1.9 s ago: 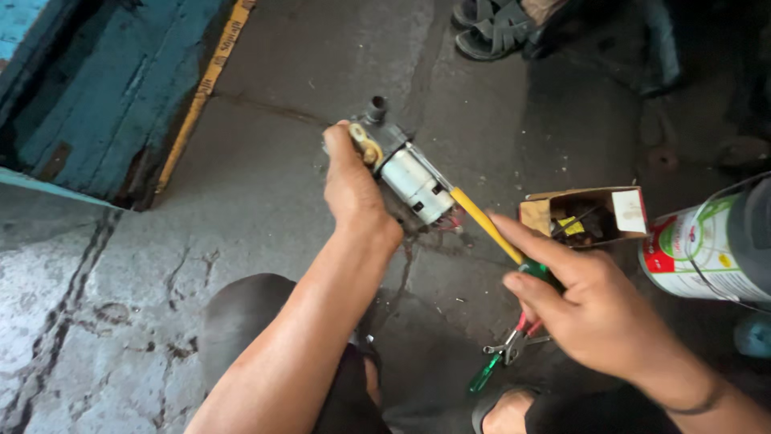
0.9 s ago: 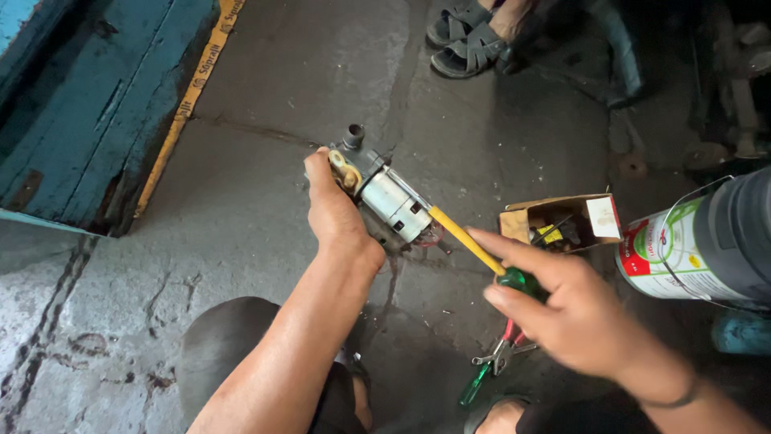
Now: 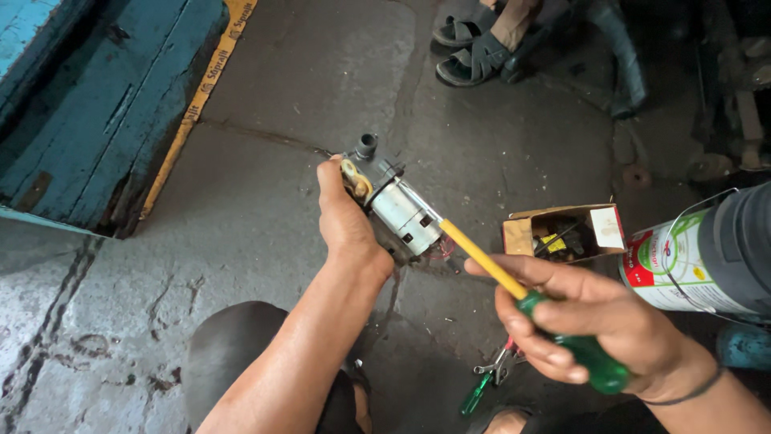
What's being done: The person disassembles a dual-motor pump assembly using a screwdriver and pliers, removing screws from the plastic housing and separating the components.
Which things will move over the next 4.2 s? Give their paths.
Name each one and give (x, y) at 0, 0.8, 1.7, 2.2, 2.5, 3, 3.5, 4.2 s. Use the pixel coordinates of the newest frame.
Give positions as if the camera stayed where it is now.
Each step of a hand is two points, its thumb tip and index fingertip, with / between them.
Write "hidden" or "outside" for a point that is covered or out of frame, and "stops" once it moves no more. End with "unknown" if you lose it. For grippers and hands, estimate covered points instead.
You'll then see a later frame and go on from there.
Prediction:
yellow-shaft screwdriver with green handle: (496, 272) (491, 276) (490, 273) (485, 258) (495, 268) (482, 275) (488, 265) (487, 276)
right hand: (531, 307)/(475, 263) (520, 316)/(475, 268) (530, 306)/(465, 270) (509, 301)/(500, 233) (541, 304)/(469, 266) (491, 322)/(475, 258) (501, 313)/(483, 264) (496, 303)/(485, 273)

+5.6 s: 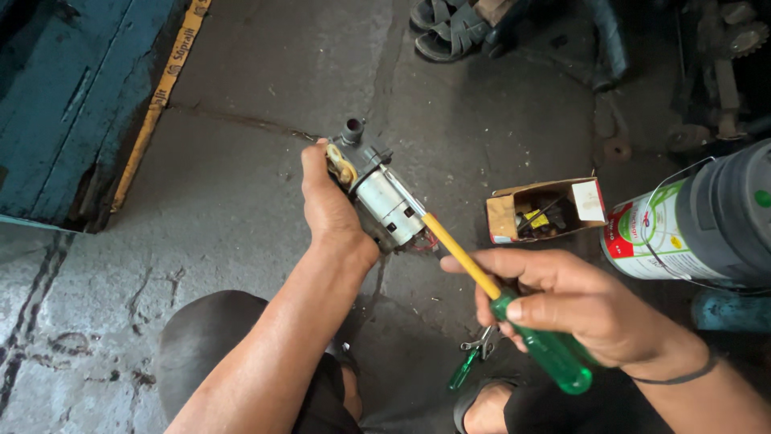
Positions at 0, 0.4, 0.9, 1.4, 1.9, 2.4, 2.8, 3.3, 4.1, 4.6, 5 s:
yellow-shaft screwdriver with green handle: (472, 268) (466, 269) (483, 251) (476, 251) (476, 253) (507, 249) (545, 189) (550, 191) (600, 207) (476, 279) (459, 295)
twin silver motor unit with red wires: (388, 207) (391, 206) (384, 204) (382, 200) (383, 202) (392, 211) (426, 241) (437, 255) (424, 244) (422, 204) (429, 199)
black plastic pump housing: (349, 160) (354, 160) (344, 156) (342, 155) (343, 157) (354, 165) (395, 190) (414, 204) (398, 191) (386, 150) (396, 142)
left hand: (321, 139)/(351, 156) (323, 138)/(355, 155) (311, 135)/(343, 146) (310, 136)/(339, 147) (308, 138)/(339, 149) (319, 137)/(349, 149) (375, 162)/(387, 180) (397, 176)/(398, 191) (376, 162)/(387, 178) (359, 122)/(383, 131) (364, 117)/(388, 126)
right hand: (512, 312)/(457, 268) (475, 333)/(466, 273) (528, 275)/(455, 258) (486, 299)/(475, 247) (490, 305)/(481, 249) (498, 278)/(496, 264) (468, 231)/(471, 223) (467, 226)/(470, 223) (500, 215)/(497, 220) (448, 289)/(452, 295) (451, 297)/(450, 298)

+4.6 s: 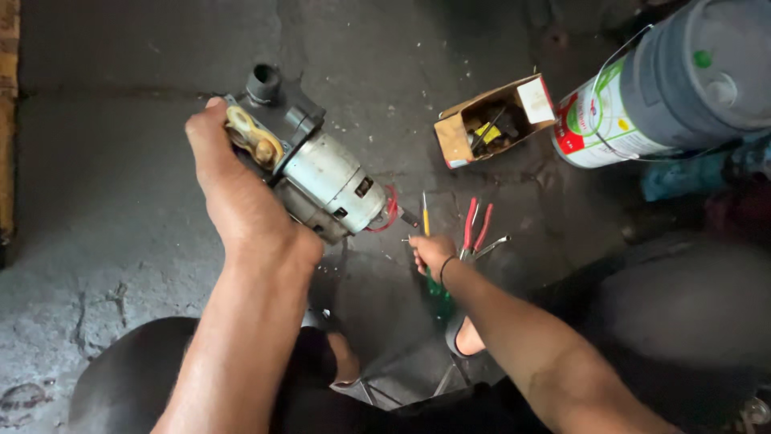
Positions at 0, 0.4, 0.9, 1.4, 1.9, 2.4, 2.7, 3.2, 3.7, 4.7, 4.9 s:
yellow-shaft screwdriver with green handle: (428, 236) (417, 251) (425, 288) stops
twin silver motor unit with red wires: (331, 187) (337, 179) (328, 189) (417, 192) (444, 246) (436, 260) (438, 253) (442, 248) (439, 246) (454, 249) (452, 233)
black plastic pump housing: (263, 128) (273, 114) (259, 126) (365, 151) (380, 200) (374, 216) (376, 210) (376, 207) (377, 201) (299, 155) (282, 149)
left hand: (203, 99)/(252, 101) (212, 89)/(258, 92) (183, 101)/(245, 103) (321, 116)/(336, 139) (389, 183)/(370, 178) (391, 181)/(372, 210) (397, 175)/(367, 187) (393, 165)/(370, 194) (394, 165)/(363, 184) (235, 88)/(303, 111) (203, 81)/(281, 95)
right hand: (409, 239)/(414, 244) (414, 244)/(414, 245) (414, 157)/(414, 162) (393, 225)/(400, 146) (420, 259)/(441, 199) (421, 278)/(452, 220) (412, 263)/(449, 197) (427, 268)/(457, 206) (414, 259)/(452, 192) (454, 281)/(448, 199) (453, 275)/(457, 191)

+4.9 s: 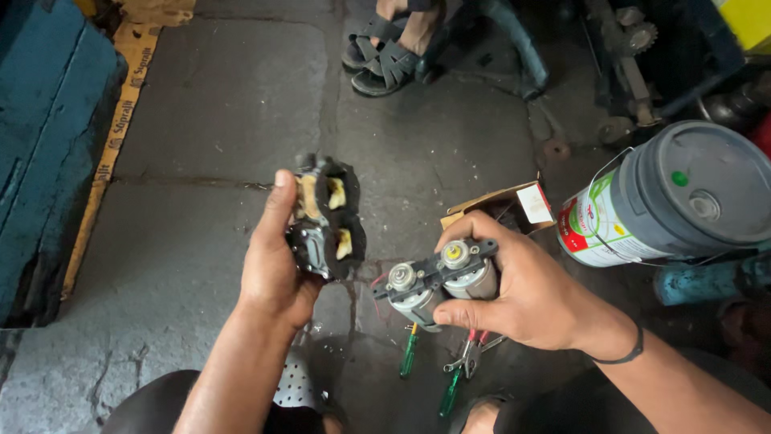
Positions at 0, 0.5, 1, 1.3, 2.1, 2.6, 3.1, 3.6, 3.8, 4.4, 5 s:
twin silver motor unit with red wires: (441, 287) (450, 266) (454, 260) (452, 261) (452, 263) (468, 243) (478, 238) (474, 237) (470, 238) stops
black plastic pump housing: (324, 221) (328, 196) (332, 199) (332, 200) (332, 203) (331, 204) (336, 206) (337, 210) (336, 213) (362, 290) (372, 336)
left hand: (282, 176)/(328, 186) (297, 180)/(325, 186) (301, 181)/(329, 189) (302, 182)/(330, 187) (301, 182)/(328, 186) (303, 182)/(329, 185) (301, 184)/(329, 191) (304, 184)/(329, 192) (306, 189)/(327, 195) (364, 274)/(337, 291) (364, 324)/(364, 333)
right hand: (441, 319)/(445, 256) (450, 301)/(453, 238) (455, 282)/(448, 237) (451, 287)/(452, 244) (449, 289)/(461, 242) (463, 269)/(465, 226) (483, 224)/(469, 233) (489, 201)/(474, 220) (489, 200)/(471, 221) (466, 229)/(462, 219) (463, 228)/(465, 213)

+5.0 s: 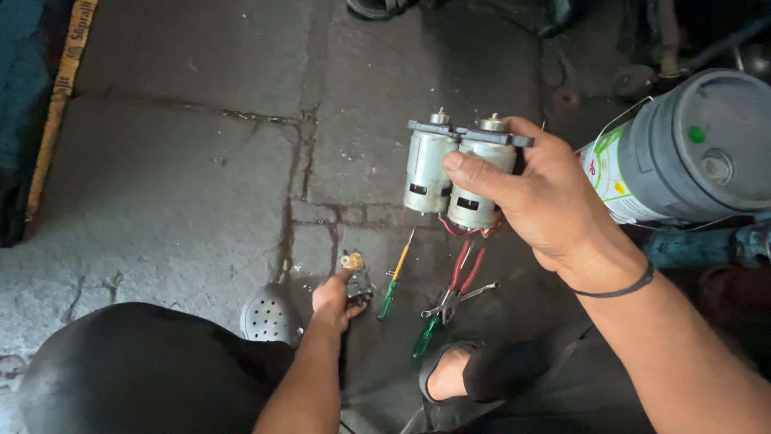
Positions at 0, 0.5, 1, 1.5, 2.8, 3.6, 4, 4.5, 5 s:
twin silver motor unit with red wires: (455, 175) (451, 179) (450, 179) (447, 183) (430, 189) (400, 181) (412, 175) (407, 179) (407, 192)
black plastic pump housing: (354, 278) (343, 259) (347, 258) (344, 257) (347, 298) stops
left hand: (349, 267)/(349, 277) (328, 256)/(348, 259) (330, 254)/(348, 257) (326, 255)/(338, 257) (394, 121)/(413, 158) (420, 175)/(409, 165) (415, 184)/(401, 172) (434, 180)/(407, 167) (422, 187)/(398, 187)
right hand: (454, 164)/(458, 148) (450, 166)/(457, 153) (446, 172)/(455, 159) (441, 179)/(451, 163) (439, 172)/(435, 166) (406, 225)/(393, 190) (403, 230)/(401, 187) (395, 233)/(398, 176) (412, 241)/(422, 206)

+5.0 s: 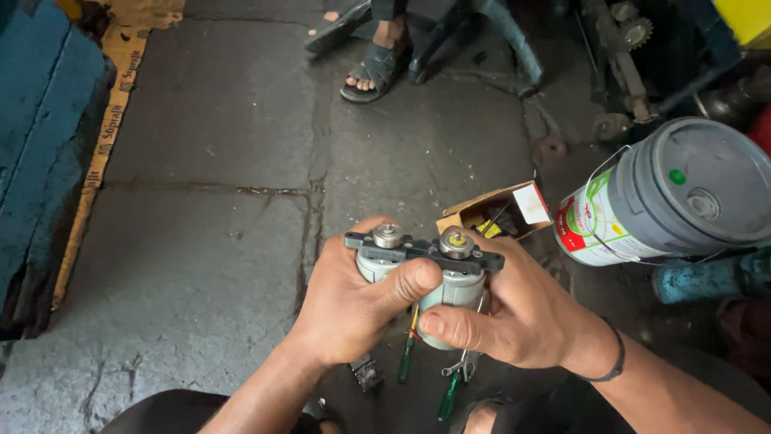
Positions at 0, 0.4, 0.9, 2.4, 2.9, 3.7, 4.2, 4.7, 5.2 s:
twin silver motor unit with red wires: (422, 277) (427, 279) (446, 272) (448, 282) (443, 260) (434, 269) (418, 248) (368, 214) (369, 216)
left hand: (435, 274)/(411, 269) (417, 253)/(427, 252) (436, 270)/(440, 250) (441, 285)/(436, 283) (429, 254)/(428, 261) (439, 259)/(434, 277) (396, 224)/(419, 257) (331, 186)/(367, 214) (337, 193)/(368, 219)
right hand: (432, 326)/(436, 286) (452, 313)/(426, 285) (480, 276)/(432, 261) (484, 274)/(439, 267) (473, 263)/(440, 258) (462, 230)/(432, 255) (475, 200)/(424, 240) (465, 213)/(422, 249) (468, 215)/(425, 240)

